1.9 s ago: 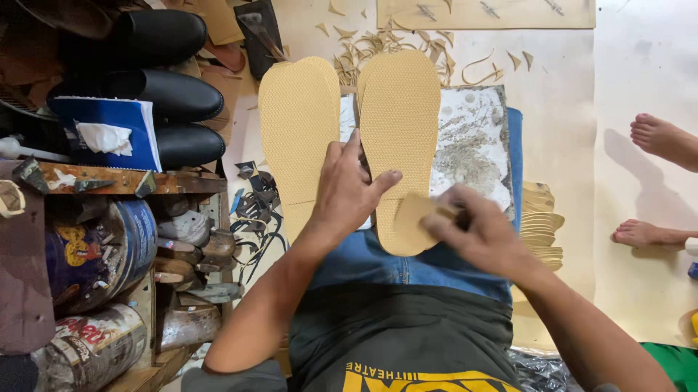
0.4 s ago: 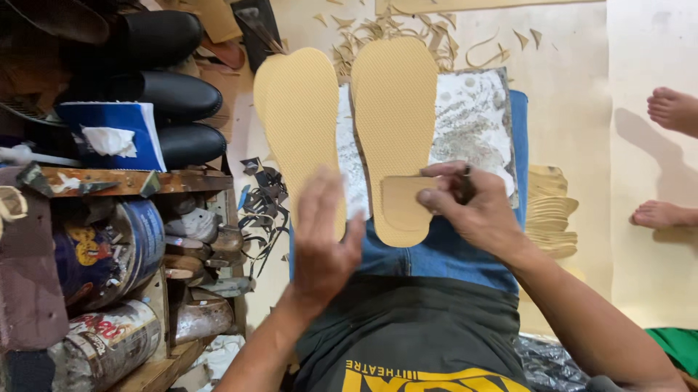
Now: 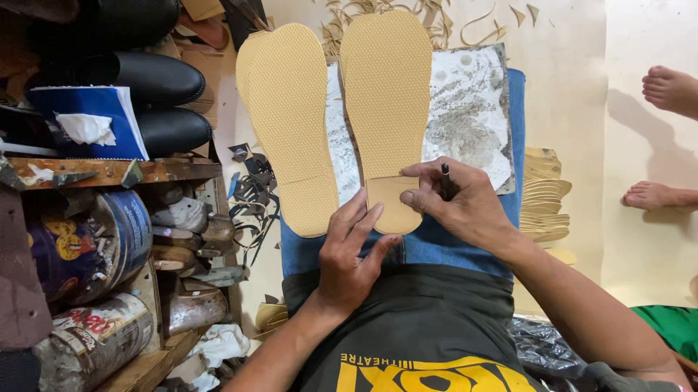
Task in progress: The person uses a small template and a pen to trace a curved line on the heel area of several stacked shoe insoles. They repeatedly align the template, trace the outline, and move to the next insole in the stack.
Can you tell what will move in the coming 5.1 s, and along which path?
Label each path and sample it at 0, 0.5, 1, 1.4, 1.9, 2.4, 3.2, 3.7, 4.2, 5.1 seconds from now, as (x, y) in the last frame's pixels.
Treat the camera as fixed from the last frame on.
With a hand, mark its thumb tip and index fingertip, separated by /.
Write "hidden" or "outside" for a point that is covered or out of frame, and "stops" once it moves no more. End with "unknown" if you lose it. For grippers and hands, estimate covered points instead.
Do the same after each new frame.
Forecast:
small tan heel template: (393, 204) (394, 204) (395, 205) (394, 205) (395, 204) (394, 204) (392, 204) (394, 201) (395, 202) (497, 145)
black pen: (445, 181) (450, 191) (454, 205) (451, 207) (456, 207) (443, 216) (412, 182) (450, 179) (455, 177) (545, 160)
left hand: (397, 236)/(381, 205) (400, 235)/(381, 205) (398, 237)/(381, 209) (400, 235)/(380, 208) (397, 233)/(384, 209) (399, 235)/(386, 207) (401, 231)/(407, 213) (398, 226)/(405, 210) (401, 229)/(408, 211) (384, 147)/(355, 117)
right hand: (406, 194)/(409, 170) (405, 198)/(421, 160) (417, 213)/(421, 174) (418, 202)/(419, 175) (416, 207)/(424, 179) (419, 210)/(420, 183) (401, 187)/(390, 173) (436, 185)/(429, 178) (436, 180)/(426, 174) (495, 147)/(501, 153)

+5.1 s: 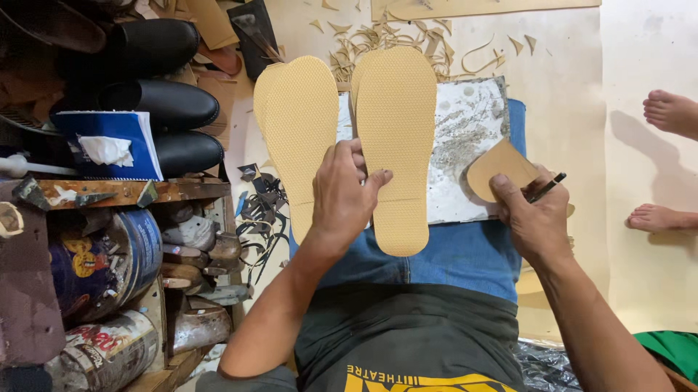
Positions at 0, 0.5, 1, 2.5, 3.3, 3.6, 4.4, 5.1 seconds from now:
small tan heel template: (498, 173) (478, 173) (409, 221) (407, 227) stops
black pen: (545, 188) (529, 185) (459, 250) (461, 209) (464, 243) (468, 239) (462, 225) (466, 219)
tan textured insole: (397, 148) (305, 153) stops
left hand: (390, 173)/(363, 145) (291, 176)/(252, 151) (432, 258)/(405, 207) (401, 253)/(392, 227) (409, 253)/(391, 230) (410, 253)/(393, 227) (412, 254)/(399, 233) (410, 255)/(400, 232)
right hand: (497, 175)/(503, 180) (490, 180)/(499, 165) (411, 243)/(418, 214) (416, 216)/(424, 198) (428, 235)/(436, 205) (429, 234)/(435, 205) (425, 227)/(429, 199) (428, 221)/(437, 189)

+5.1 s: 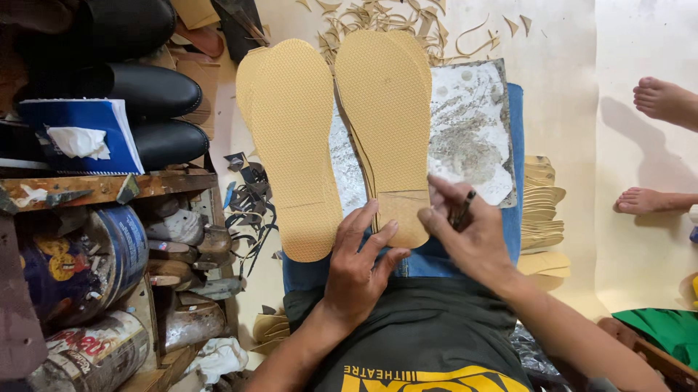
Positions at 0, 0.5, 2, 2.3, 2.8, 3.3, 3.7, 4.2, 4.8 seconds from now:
small tan heel template: (404, 218) (403, 215) (402, 219) (400, 219) (403, 216) (403, 216) (404, 214) (484, 170) (477, 171)
black pen: (464, 208) (459, 215) (431, 200) (422, 199) (470, 188) (484, 183) (433, 198) (546, 166) (540, 172)
tan textured insole: (387, 136) (387, 136) (387, 136) (387, 136) (387, 136) (387, 136) (387, 136) (383, 138) (301, 151)
left hand: (407, 247)/(396, 224) (406, 245)/(396, 224) (407, 240)/(401, 217) (411, 241)/(401, 219) (414, 245)/(402, 222) (413, 245)/(400, 222) (347, 187)/(365, 170) (452, 221)/(391, 156) (331, 245)/(280, 179)
right hand: (424, 211)/(433, 178) (424, 217)/(427, 181) (421, 196)/(410, 190) (412, 196)/(404, 190) (452, 186)/(446, 181) (463, 178)/(460, 181) (403, 242)/(418, 186) (504, 154)/(504, 141) (498, 157)/(498, 145)

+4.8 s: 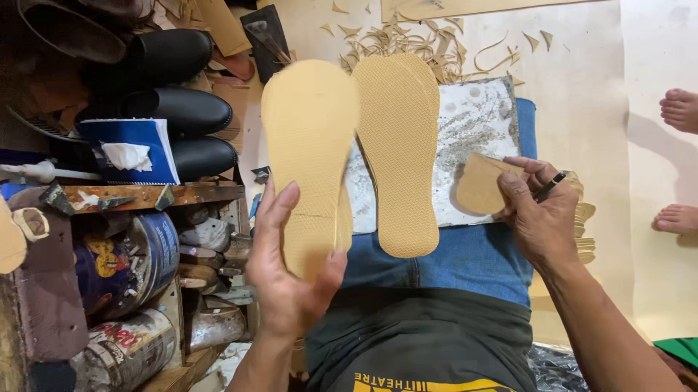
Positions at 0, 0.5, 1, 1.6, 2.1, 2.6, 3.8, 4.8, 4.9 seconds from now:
small tan heel template: (485, 185) (436, 208) (429, 287) (413, 222) (409, 228) stops
black pen: (549, 187) (496, 192) (460, 263) (474, 203) (466, 210) (461, 215) (461, 249) (420, 209) (430, 211)
left hand: (336, 251)/(291, 191) (429, 270)/(388, 218) (387, 254)/(392, 214) (402, 256)/(383, 221) (404, 255)/(383, 229) (402, 254)/(382, 225) (403, 252)/(395, 230) (421, 249)/(419, 229) (424, 252)/(425, 226)
right hand: (505, 172)/(506, 160) (454, 197)/(451, 181) (438, 270)/(426, 224) (429, 213)/(434, 192) (424, 219)/(429, 198) (419, 219)/(425, 200) (428, 242)/(434, 210) (412, 213)/(401, 201) (420, 208)/(409, 206)

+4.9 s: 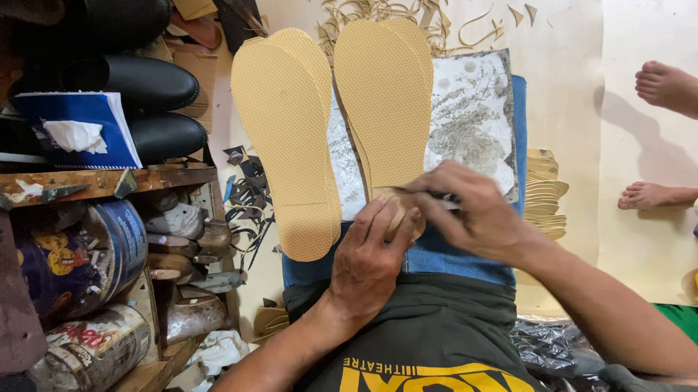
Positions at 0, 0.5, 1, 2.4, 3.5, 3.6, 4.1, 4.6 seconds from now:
small tan heel template: (399, 215) (400, 215) (419, 237) (475, 156) (478, 200) (480, 199) (414, 199) (401, 215)
black pen: (428, 195) (429, 191) (451, 218) (526, 153) (503, 178) (519, 179) (476, 181) (460, 192)
tan textured insole: (384, 128) (384, 128) (384, 128) (299, 148) (290, 146) stops
left hand: (417, 237)/(419, 210) (416, 234)/(419, 208) (427, 255)/(426, 229) (346, 225)/(296, 175) (408, 215)/(379, 164) (423, 254)/(398, 200) (411, 247)/(382, 206) (401, 242)/(386, 212)
right hand: (417, 192)/(405, 190) (422, 193)/(407, 187) (429, 226)/(428, 201) (493, 148)/(501, 130) (469, 196)/(510, 196) (489, 184)/(497, 188) (432, 190)/(436, 163) (416, 203)/(421, 181)

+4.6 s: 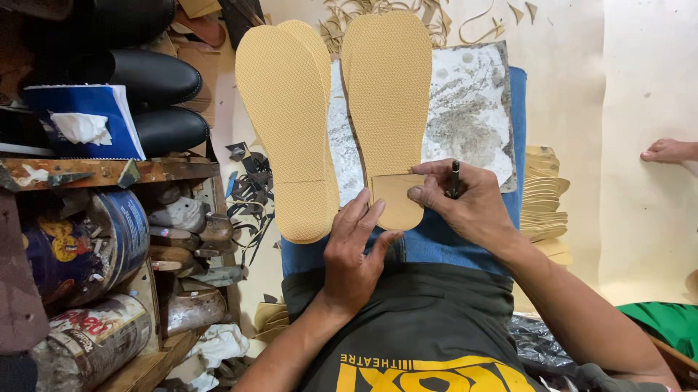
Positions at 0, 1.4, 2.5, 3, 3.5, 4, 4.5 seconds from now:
black pen: (455, 179) (447, 226) (450, 226) (492, 165) (409, 180) (415, 177) (448, 181)
left hand: (396, 228)/(381, 198) (399, 230)/(385, 205) (399, 229)/(386, 204) (398, 227)/(412, 203) (392, 221)/(414, 201) (386, 225)/(412, 200) (396, 229)/(403, 205)
right hand: (412, 190)/(417, 169) (415, 224)/(412, 205) (417, 224)/(413, 205) (465, 168)/(449, 185) (404, 186)/(387, 171) (407, 183)/(394, 173) (433, 184)/(429, 176)

